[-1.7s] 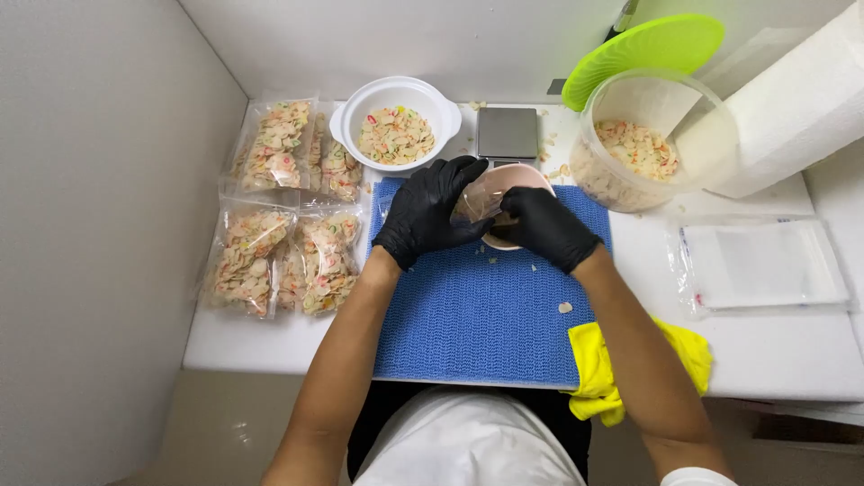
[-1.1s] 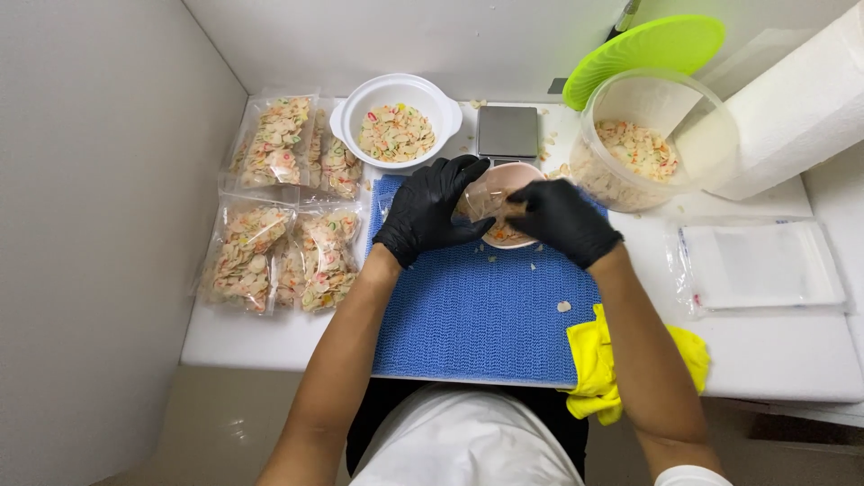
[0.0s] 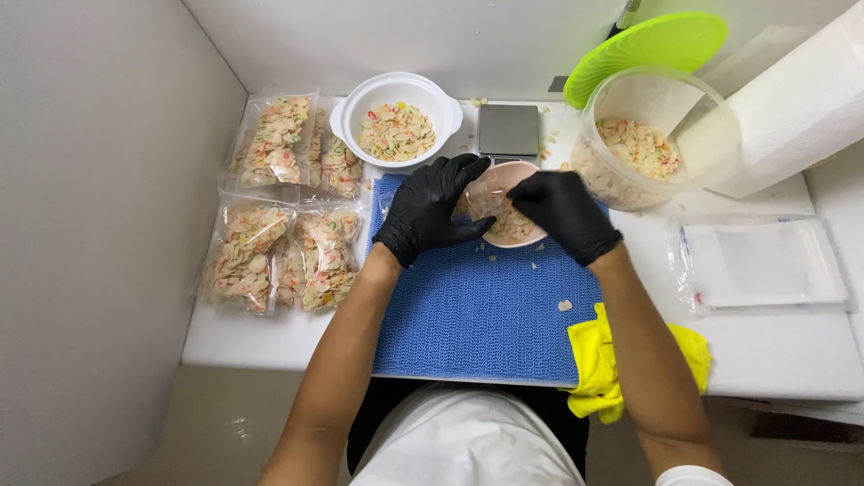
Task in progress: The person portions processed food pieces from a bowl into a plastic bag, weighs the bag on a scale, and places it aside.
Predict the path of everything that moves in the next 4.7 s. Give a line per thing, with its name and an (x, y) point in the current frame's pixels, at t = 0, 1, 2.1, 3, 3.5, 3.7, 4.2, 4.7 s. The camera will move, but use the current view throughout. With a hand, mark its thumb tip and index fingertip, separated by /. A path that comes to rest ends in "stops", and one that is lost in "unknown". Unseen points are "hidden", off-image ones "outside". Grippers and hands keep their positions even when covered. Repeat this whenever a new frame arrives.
clear plastic zip bag: (475, 198) (476, 199) (413, 194) (445, 191) (476, 202) (454, 187) (477, 202) (471, 195)
left hand: (492, 220)/(488, 159) (493, 218)/(486, 157) (410, 157)/(399, 124) (479, 197)/(457, 135) (489, 225)/(483, 168) (482, 203)/(465, 142) (491, 221)/(483, 164) (494, 215)/(483, 149)
right hand: (512, 199)/(508, 194) (509, 203)/(510, 192) (484, 235)/(486, 218) (499, 227)/(497, 214) (505, 186)/(507, 172) (480, 229)/(480, 208) (511, 187)/(513, 176) (494, 236)/(491, 220)

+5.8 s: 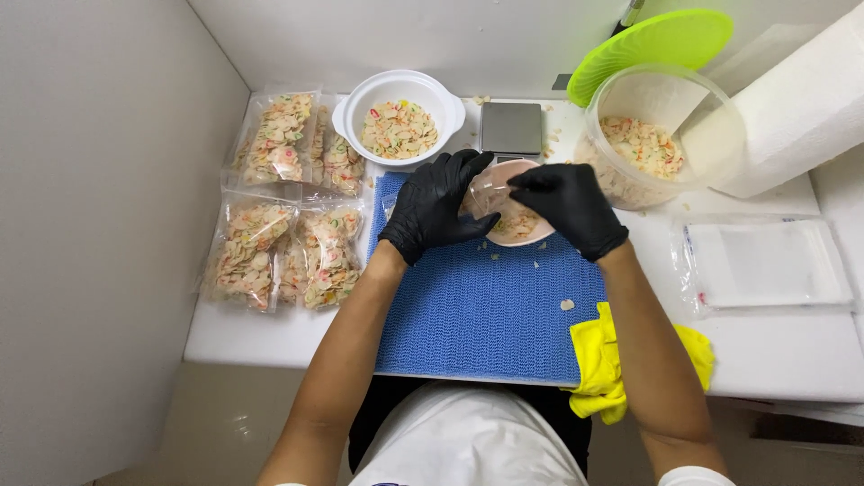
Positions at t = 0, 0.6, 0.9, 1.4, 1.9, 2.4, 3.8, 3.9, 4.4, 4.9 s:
clear plastic zip bag: (481, 194) (479, 196) (480, 197) (428, 186) (479, 203) stops
left hand: (499, 218)/(489, 153) (498, 223)/(493, 153) (500, 211)/(485, 151) (470, 200)/(451, 130) (494, 226)/(491, 166) (495, 225)/(491, 166) (493, 224)/(486, 161) stops
right hand: (508, 193)/(510, 183) (488, 221)/(495, 213) (513, 185)/(516, 172) (505, 220)/(502, 212) (518, 189)/(516, 171) (512, 198)/(513, 187) (512, 214)/(508, 211) (513, 199)/(510, 189) (496, 235)/(501, 220) (507, 188)/(510, 175)

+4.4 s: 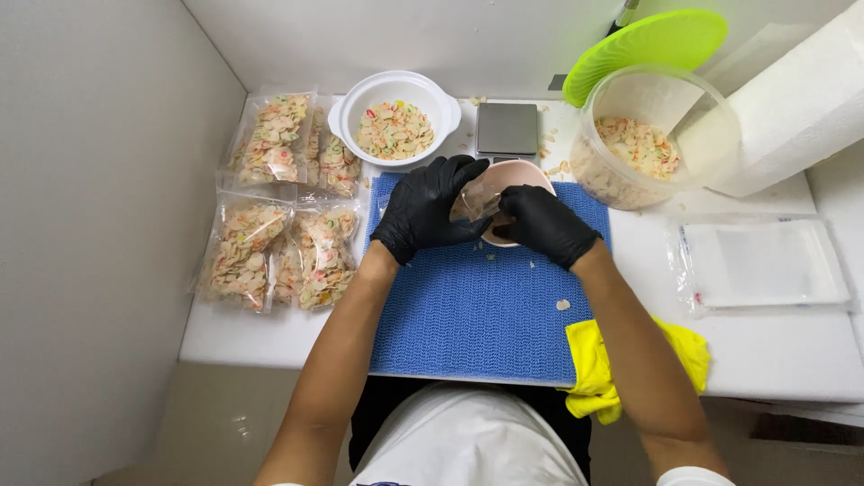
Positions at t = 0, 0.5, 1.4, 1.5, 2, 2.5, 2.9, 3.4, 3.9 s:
clear plastic zip bag: (471, 200) (473, 198) (472, 200) (472, 200) (474, 198) (472, 199) (467, 187) (419, 196) (475, 195)
left hand: (488, 227)/(485, 164) (489, 222)/(483, 160) (490, 223)/(484, 160) (489, 226)/(486, 163) (492, 213)/(482, 157) (490, 223)/(485, 160) (486, 211)/(475, 148) (442, 149)/(408, 119) (499, 213)/(492, 160)
right hand: (493, 234)/(498, 219) (503, 187)/(506, 174) (479, 229)/(491, 212) (478, 227)/(490, 214) (503, 191)/(507, 179) (513, 203)/(508, 196) (513, 196)/(502, 182) (495, 228)/(486, 215) (493, 229)/(506, 215)

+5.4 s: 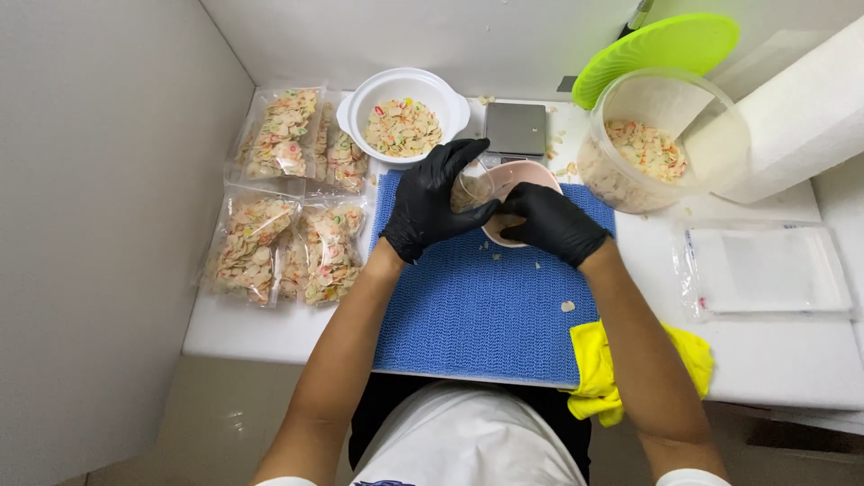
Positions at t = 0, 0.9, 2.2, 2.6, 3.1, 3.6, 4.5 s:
clear plastic zip bag: (470, 190) (482, 197) (471, 194) (482, 198) (481, 194) (479, 196) (410, 191)
left hand: (500, 204)/(487, 141) (506, 214)/(497, 147) (501, 211)/(489, 144) (508, 203)/(497, 145) (506, 218)/(495, 151) (507, 212)/(494, 149) (388, 136)/(374, 116)
right hand: (496, 229)/(493, 214) (530, 172)/(532, 155) (502, 231)/(503, 216) (524, 171)/(530, 162) (505, 233)/(503, 224) (522, 160)/(528, 159) (520, 182)/(529, 176)

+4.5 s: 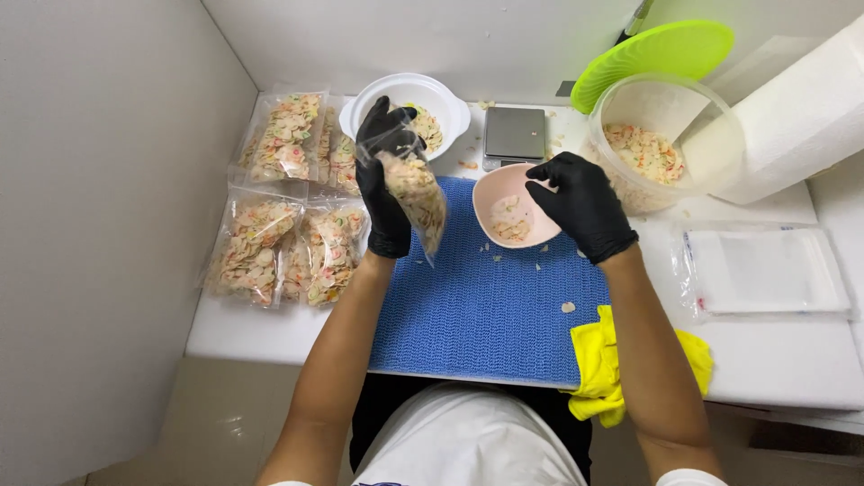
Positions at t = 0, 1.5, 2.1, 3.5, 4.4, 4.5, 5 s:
clear plastic zip bag: (414, 193) (469, 190) (470, 188) (469, 191) (437, 223) (434, 230) (444, 217)
left hand: (393, 138)/(380, 120) (499, 203)/(487, 138) (497, 199)/(486, 140) (500, 210)/(493, 140) (368, 180)/(373, 98) (353, 152)/(369, 91) (468, 188)/(457, 164)
right hand: (523, 185)/(531, 178) (507, 219)/(505, 211) (508, 234)/(507, 226) (524, 179)/(525, 164) (452, 180)/(451, 179) (442, 197)/(450, 194) (494, 172)/(520, 120)

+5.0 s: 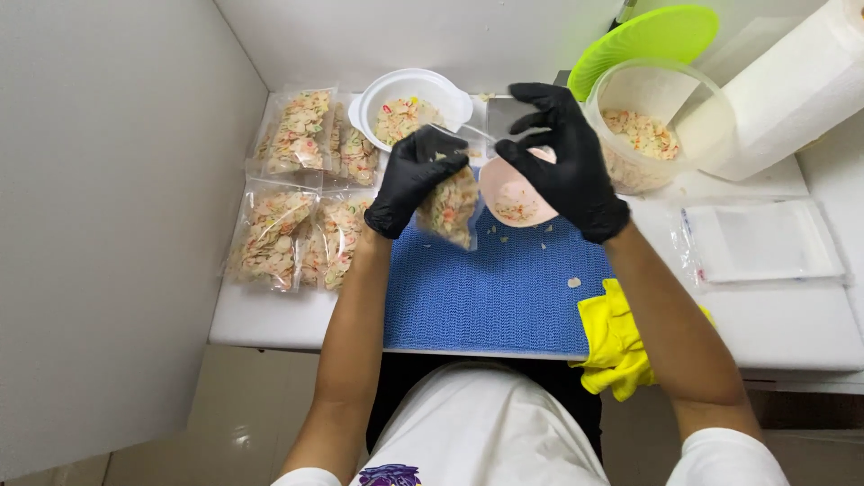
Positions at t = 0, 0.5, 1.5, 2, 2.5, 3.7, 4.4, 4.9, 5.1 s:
clear plastic zip bag: (450, 197) (443, 187) (451, 198) (437, 187) (427, 168) (476, 188) (473, 192) (480, 198) (480, 200)
left hand: (472, 168)/(461, 145) (444, 132)/(443, 125) (467, 163)/(468, 148) (409, 128)/(420, 120) (387, 120)/(416, 103) (464, 136)/(463, 128) (471, 136)/(466, 139) (486, 155)/(479, 147) (487, 159)/(479, 149)
right hand: (497, 146)/(520, 95) (508, 214)/(501, 196) (471, 119)/(471, 112) (516, 171)/(514, 148) (518, 223)/(537, 224) (507, 140)/(513, 148) (503, 150)/(511, 159) (493, 161)/(501, 155) (491, 164)/(499, 158)

